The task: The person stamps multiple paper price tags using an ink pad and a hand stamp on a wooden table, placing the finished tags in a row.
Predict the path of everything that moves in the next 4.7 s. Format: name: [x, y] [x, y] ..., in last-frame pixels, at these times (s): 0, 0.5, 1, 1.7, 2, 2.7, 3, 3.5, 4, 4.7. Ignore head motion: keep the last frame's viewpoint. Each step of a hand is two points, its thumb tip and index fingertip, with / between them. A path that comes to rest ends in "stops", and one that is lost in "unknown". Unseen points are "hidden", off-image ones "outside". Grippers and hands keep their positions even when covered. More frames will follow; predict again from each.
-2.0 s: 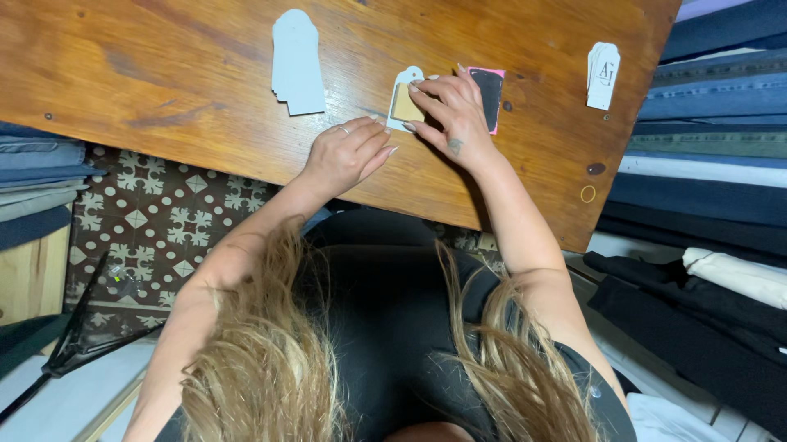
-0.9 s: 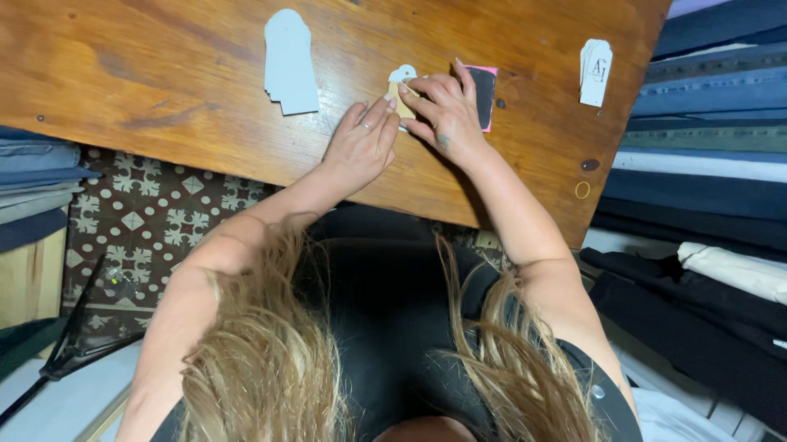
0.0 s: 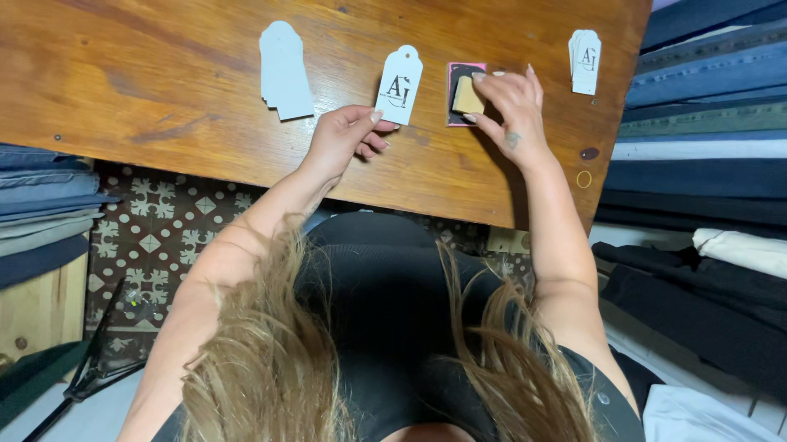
wooden hand stamp: [469, 96] [470, 100] [470, 100] [470, 100] [470, 100] [470, 100] [469, 102] [471, 103] [470, 96] [409, 97]
white paper tag: [398, 86] [450, 61] outside hidden hidden hidden hidden hidden hidden hidden
white paper tag: hidden hidden hidden hidden [289, 78] [392, 75] [405, 95] stops
left hand: [380, 121]/[386, 123] [427, 101]/[432, 100] [402, 124]/[408, 117] [298, 133]/[299, 126] [253, 121]/[247, 91] [310, 147]/[315, 139] [347, 155]/[349, 154] [358, 144]/[356, 142] stops
right hand: [465, 121]/[475, 83] [454, 111]/[451, 106] outside [384, 103]/[387, 107] [304, 141]/[301, 95] [398, 94]/[391, 82] [435, 128]/[441, 101] [466, 125]/[462, 97] [464, 119]/[463, 87] [406, 119]/[403, 86]

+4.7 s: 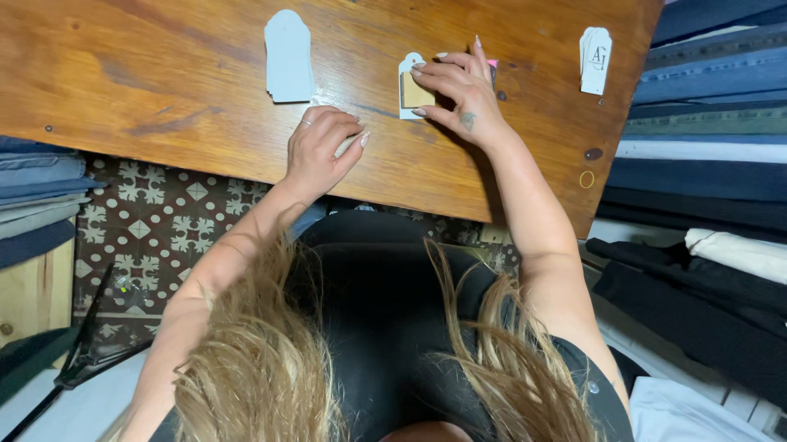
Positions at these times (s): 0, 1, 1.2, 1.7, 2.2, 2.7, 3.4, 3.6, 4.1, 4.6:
wooden hand stamp: [418, 90] [418, 89] [416, 85] [429, 83] [478, 96] stops
white paper tag: [411, 86] [411, 86] [411, 86] [420, 78] [428, 74] [524, 12] outside stops
left hand: [367, 139]/[362, 135] [371, 141]/[365, 138] [378, 144]/[372, 141] [409, 115]/[415, 116] [407, 115]/[413, 118] [446, 103]/[450, 95] [373, 131]/[380, 134] [333, 129]/[350, 141] [221, 114]/[266, 128] [225, 107]/[268, 123]
right hand: [414, 113]/[413, 78] [414, 113]/[409, 83] [415, 108]/[410, 78] [425, 110]/[430, 73] [472, 118]/[486, 78] [526, 54]/[521, 57] outside [512, 10]/[504, 33] [291, 105]/[283, 70] [302, 85]/[294, 58]

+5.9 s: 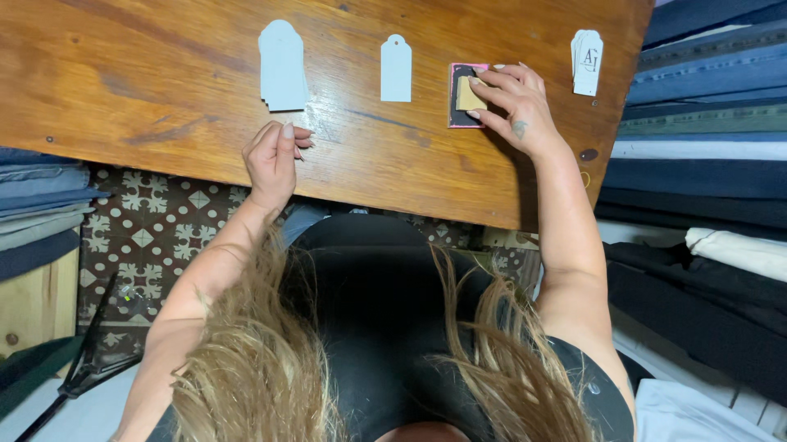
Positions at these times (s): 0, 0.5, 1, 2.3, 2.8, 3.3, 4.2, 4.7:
wooden hand stamp: [472, 95] [432, 81] [396, 70] [397, 69] [402, 71] [467, 91] stops
white paper tag: [396, 69] [396, 69] [396, 69] [396, 69] [399, 69] [411, 60] outside outside
left hand: [288, 128]/[310, 140] [289, 132]/[307, 141] [294, 129]/[313, 138] [321, 133]/[334, 146] [396, 101]/[401, 102] [394, 104]/[401, 106] [426, 118]/[434, 124] [359, 142]/[369, 150]
right hand: [469, 116]/[468, 86] [436, 108]/[437, 74] [394, 93]/[390, 59] [390, 92]/[388, 55] [399, 95]/[398, 54] [462, 113]/[472, 74] outside outside/[575, 5]

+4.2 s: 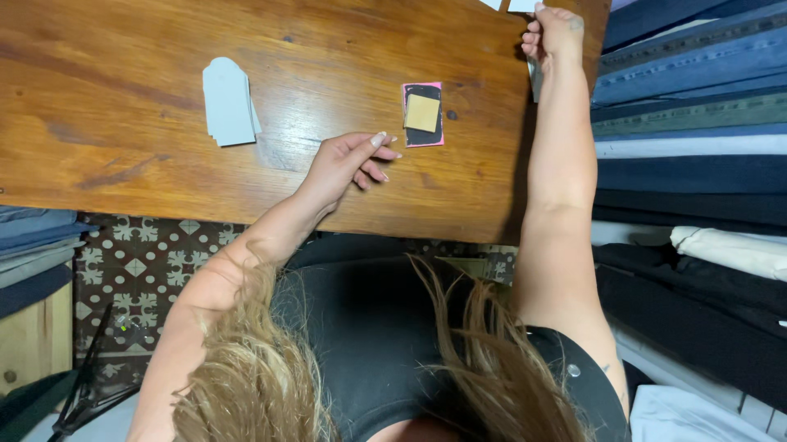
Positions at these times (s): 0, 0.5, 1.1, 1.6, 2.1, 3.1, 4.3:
wooden hand stamp: [422, 113] [422, 113] [422, 113] [422, 113] [421, 115] [425, 117] [350, 101]
white paper tag: [525, 5] [499, 7] [494, 12] stops
white paper tag: hidden hidden [228, 103] [334, 78] [349, 98] stops
left hand: [382, 144]/[394, 148] [314, 173]/[328, 179] [162, 179]/[213, 190] [211, 175]/[246, 187] [265, 168]/[284, 182] stops
right hand: outside/[530, 4] [527, 3]/[520, 23] [237, 148]/[220, 117] [333, 99]/[327, 92] [418, 143]/[421, 109] [424, 139]/[421, 110] [342, 122]/[340, 89]

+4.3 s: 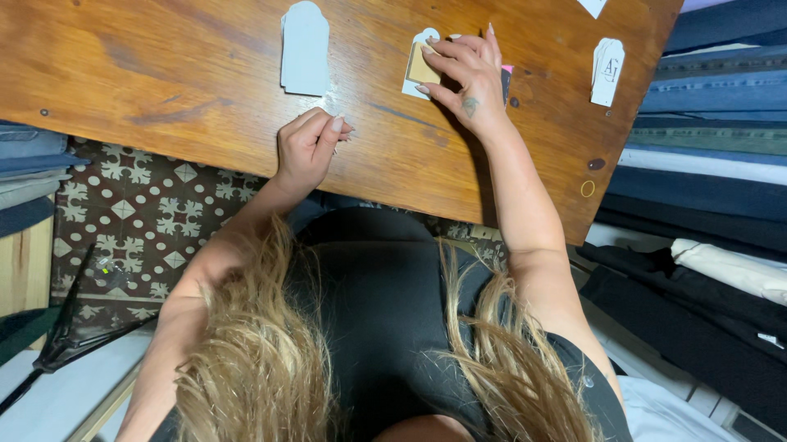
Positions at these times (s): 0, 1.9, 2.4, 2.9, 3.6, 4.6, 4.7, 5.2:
wooden hand stamp: [424, 65] [500, 88] [501, 86] [511, 87] [493, 93] stops
small white paper tag: hidden hidden hidden hidden hidden [324, 18] [357, 33] [438, 111]
left hand: [341, 120]/[352, 135] outside unknown
right hand: [412, 86]/[418, 51] [491, 111]/[511, 74] [492, 112]/[513, 76] [498, 108]/[515, 69] [500, 107]/[506, 79] [520, 121]/[525, 100] [524, 124]/[518, 107] [451, 116]/[452, 92]

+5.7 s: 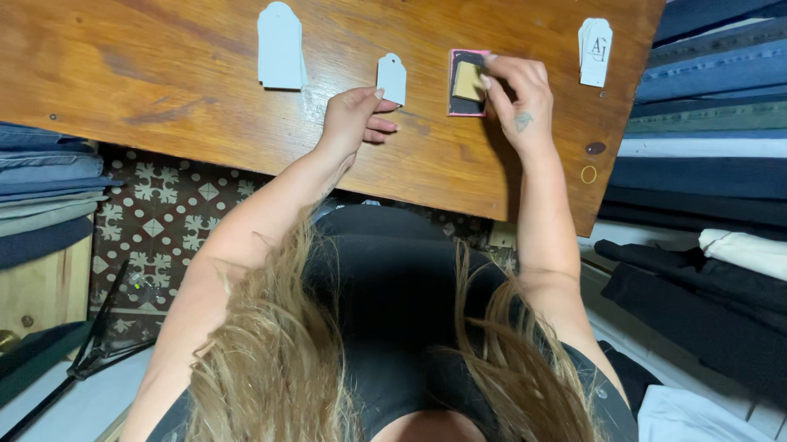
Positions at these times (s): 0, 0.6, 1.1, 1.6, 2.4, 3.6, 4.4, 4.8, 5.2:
wooden hand stamp: [470, 81] [470, 80] [416, 94] [392, 89] [388, 103] [464, 90] [448, 91] stops
small white paper tag: [391, 80] [391, 85] [391, 85] [391, 85] [391, 85] [378, 82] outside hidden hidden
left hand: [385, 94]/[391, 93] [349, 110]/[346, 91] [339, 120]/[341, 118] [340, 121]/[343, 119] [361, 105]/[376, 111] [360, 66]/[368, 77] [178, 67]/[202, 63] [212, 76]/[220, 75] [250, 76]/[249, 50]
right hand: [483, 81]/[485, 68] [471, 104]/[469, 74] [417, 119]/[417, 85] [390, 114]/[386, 80] [397, 129]/[391, 93] [470, 90]/[469, 81] outside unknown

